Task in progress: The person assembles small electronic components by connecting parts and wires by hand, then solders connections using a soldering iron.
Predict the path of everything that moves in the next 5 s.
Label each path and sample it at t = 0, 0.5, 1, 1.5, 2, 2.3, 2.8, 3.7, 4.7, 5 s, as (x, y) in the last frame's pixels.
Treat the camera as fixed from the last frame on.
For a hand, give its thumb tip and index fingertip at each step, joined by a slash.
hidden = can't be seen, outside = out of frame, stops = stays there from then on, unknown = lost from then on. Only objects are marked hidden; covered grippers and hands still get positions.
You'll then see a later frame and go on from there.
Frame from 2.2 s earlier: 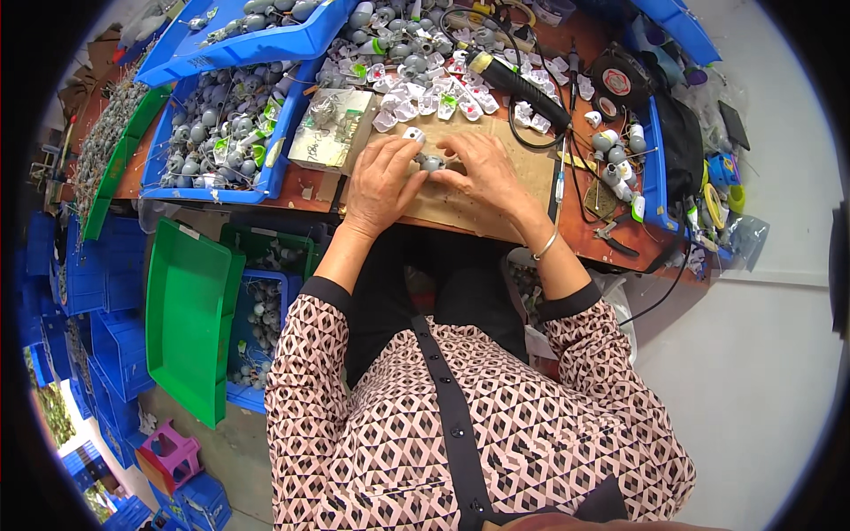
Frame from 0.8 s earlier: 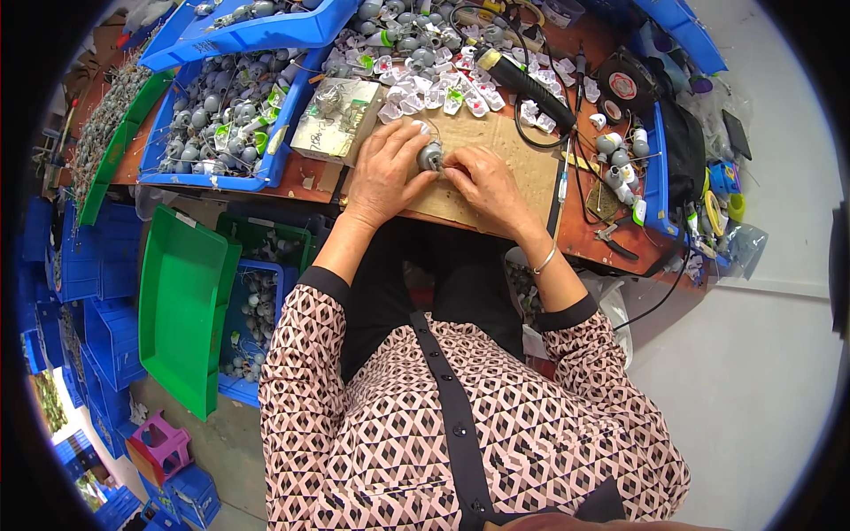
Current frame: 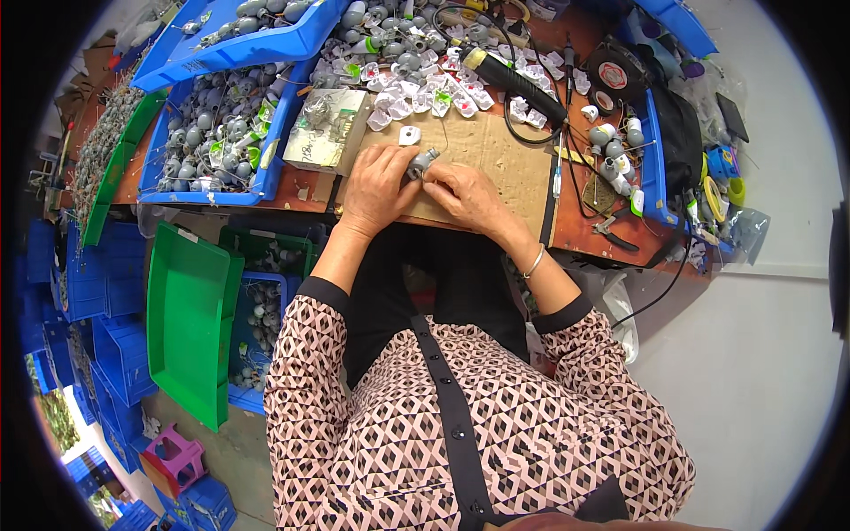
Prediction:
gray ball joint with wires: hidden (462, 197) (457, 186) (467, 171) (467, 171) (467, 168) (463, 171) (458, 172) (453, 172) (470, 174)
left hand: (423, 181)/(423, 151) (421, 176)/(416, 146) (417, 173)/(411, 151) (443, 171)/(433, 139) (435, 169)/(428, 150) (423, 173)/(415, 142) (423, 173)/(414, 142) (452, 183)/(455, 153) (456, 175)/(444, 164) (465, 176)/(455, 169)
right hand: (435, 192)/(439, 182) (473, 223)/(490, 203) (480, 195)/(488, 178) (494, 145)/(491, 135) (494, 153)/(497, 150) (495, 160)/(486, 159) (505, 167)/(500, 165) (476, 177)/(480, 171) (472, 168)/(478, 159) (481, 171)/(489, 161)

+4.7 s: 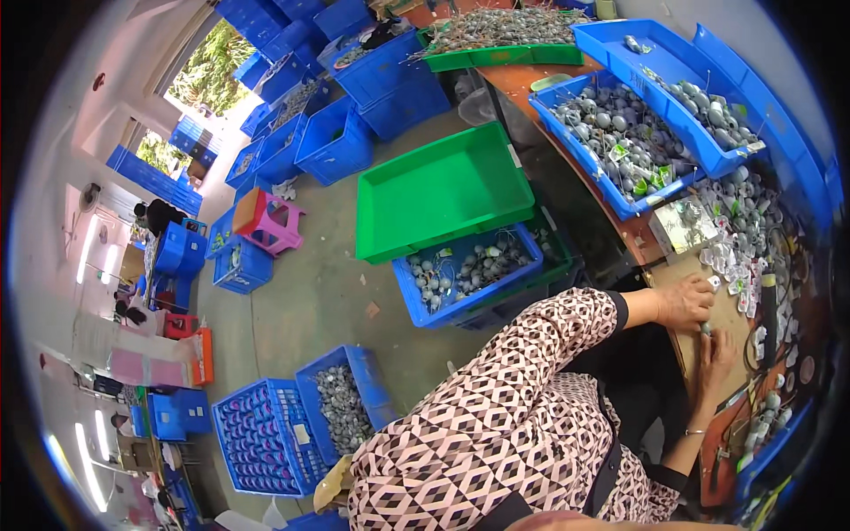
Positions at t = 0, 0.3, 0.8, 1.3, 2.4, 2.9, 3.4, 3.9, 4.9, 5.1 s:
left hand: (703, 330)/(706, 318) (704, 337)/(706, 327) (699, 328)/(705, 319) (697, 326)/(705, 316) (695, 318)/(705, 314) (695, 320)/(705, 316) (695, 318)/(709, 310) (696, 320)/(712, 313) (658, 310)/(674, 299) (659, 310)/(674, 300)
right hand: (713, 337)/(719, 336) (715, 344)/(722, 344) (702, 334)/(712, 337) (716, 344)/(720, 341) (715, 354)/(720, 352) (719, 353)/(722, 354) (731, 359)/(737, 359) (726, 279)/(727, 279) (711, 250)/(701, 252) (708, 249)/(703, 252)

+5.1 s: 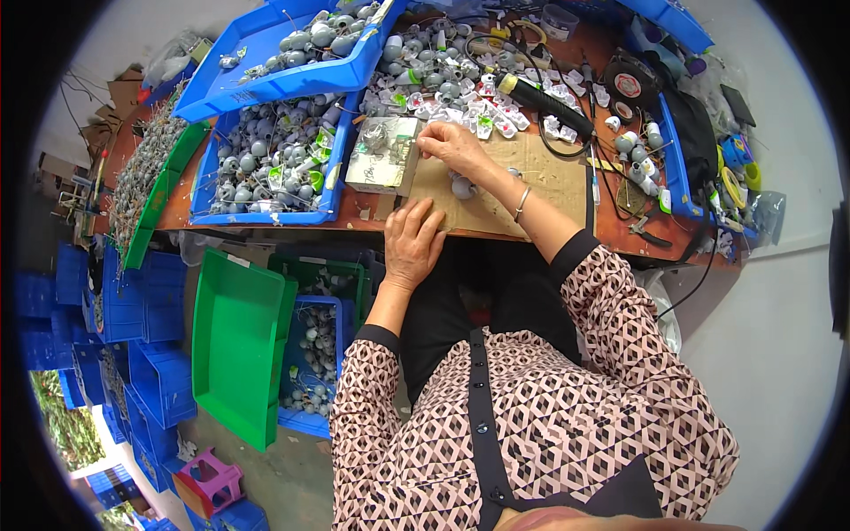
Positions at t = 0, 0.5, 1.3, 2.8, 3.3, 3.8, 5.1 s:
left hand: (447, 233)/(447, 212) (447, 233)/(445, 213) (437, 234)/(436, 213) (401, 197)/(392, 171) (410, 201)/(405, 174) (477, 195)/(479, 177) (482, 187)/(480, 171)
right hand: (424, 143)/(425, 149) (414, 145)/(419, 148) (477, 135)/(473, 134) (407, 154)/(412, 162) (511, 165)/(513, 153) (508, 177)/(510, 170) (514, 181)/(515, 169)

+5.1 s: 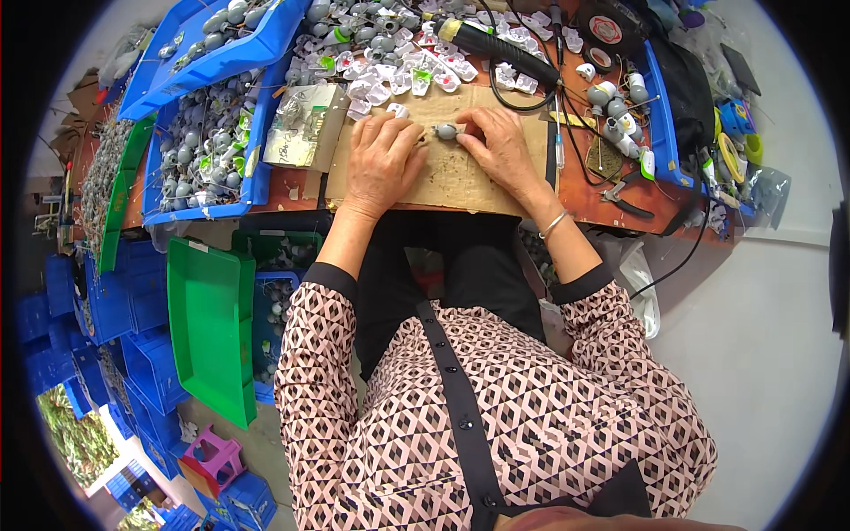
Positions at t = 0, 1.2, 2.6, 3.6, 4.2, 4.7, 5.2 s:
gray ball joint with wires: (446, 131) (427, 145) (433, 139) hidden (426, 148) (423, 147) (418, 147)
small clear and blue screwdriver: hidden hidden (534, 166) hidden hidden (485, 101) (485, 101)
white pen-shaped tool: hidden hidden hidden hidden (434, 35) (438, 36) (488, 176)
left hand: (429, 148)/(425, 131) (437, 152)/(433, 134) (440, 149)/(439, 135) (437, 158)/(434, 144) (435, 158)/(431, 147) stops
right hand: (468, 138)/(469, 124) (467, 133)/(468, 117) (538, 184)/(541, 168) (458, 65)/(460, 66) (440, 63)/(441, 62) (463, 48)/(462, 45) (495, 183)/(493, 167)

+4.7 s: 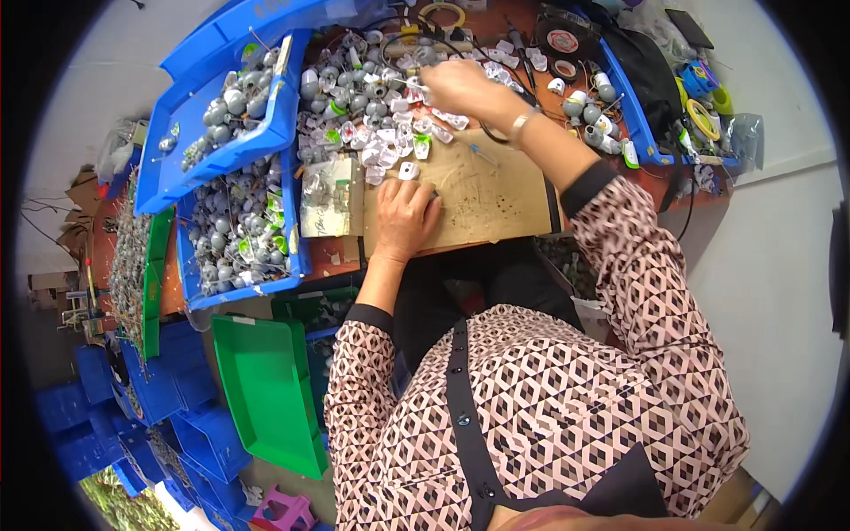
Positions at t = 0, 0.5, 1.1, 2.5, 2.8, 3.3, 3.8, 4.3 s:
gray ball joint with wires: (434, 194) (429, 195) (426, 193) hidden hidden hidden (454, 188) hidden
white pen-shaped tool: (420, 88) (495, 207) (457, 151) (451, 164) stops
left hand: (444, 200)/(439, 189) (442, 198)/(436, 188) (439, 199)/(433, 187) (448, 178)/(444, 176) stops
right hand: (445, 95)/(443, 90) (503, 212)/(498, 198) (448, 165)/(448, 162) (454, 176)/(453, 167) (456, 175)/(456, 164) (448, 177)/(448, 164) stops

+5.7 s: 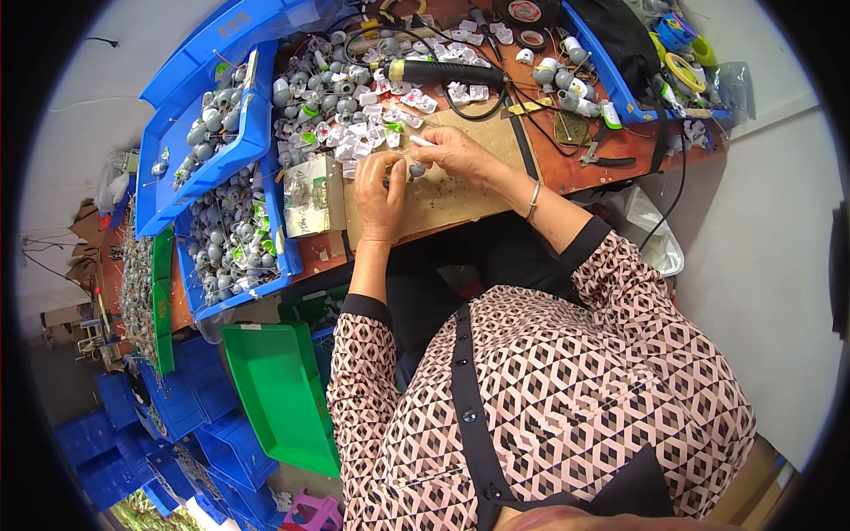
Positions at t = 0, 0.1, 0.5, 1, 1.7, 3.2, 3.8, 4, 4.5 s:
white pen-shaped tool: (422, 142) (421, 141) (420, 149) (423, 149) (425, 136) hidden (463, 136) stops
left hand: (407, 163)/(406, 163) (411, 162)/(408, 163) (411, 167)/(408, 166) (409, 167)/(407, 167) (420, 170)/(408, 161) (406, 198)/(399, 181) (405, 200)/(399, 181) (398, 196)/(394, 177) (398, 196)/(396, 179)
right hand: (418, 154)/(423, 161) (414, 154)/(421, 161) (416, 157)/(424, 154) (412, 162)/(414, 162) (423, 146)/(423, 153) (437, 167)/(428, 152) (446, 176)/(444, 165) (451, 166)/(447, 155) (418, 170)/(418, 182)

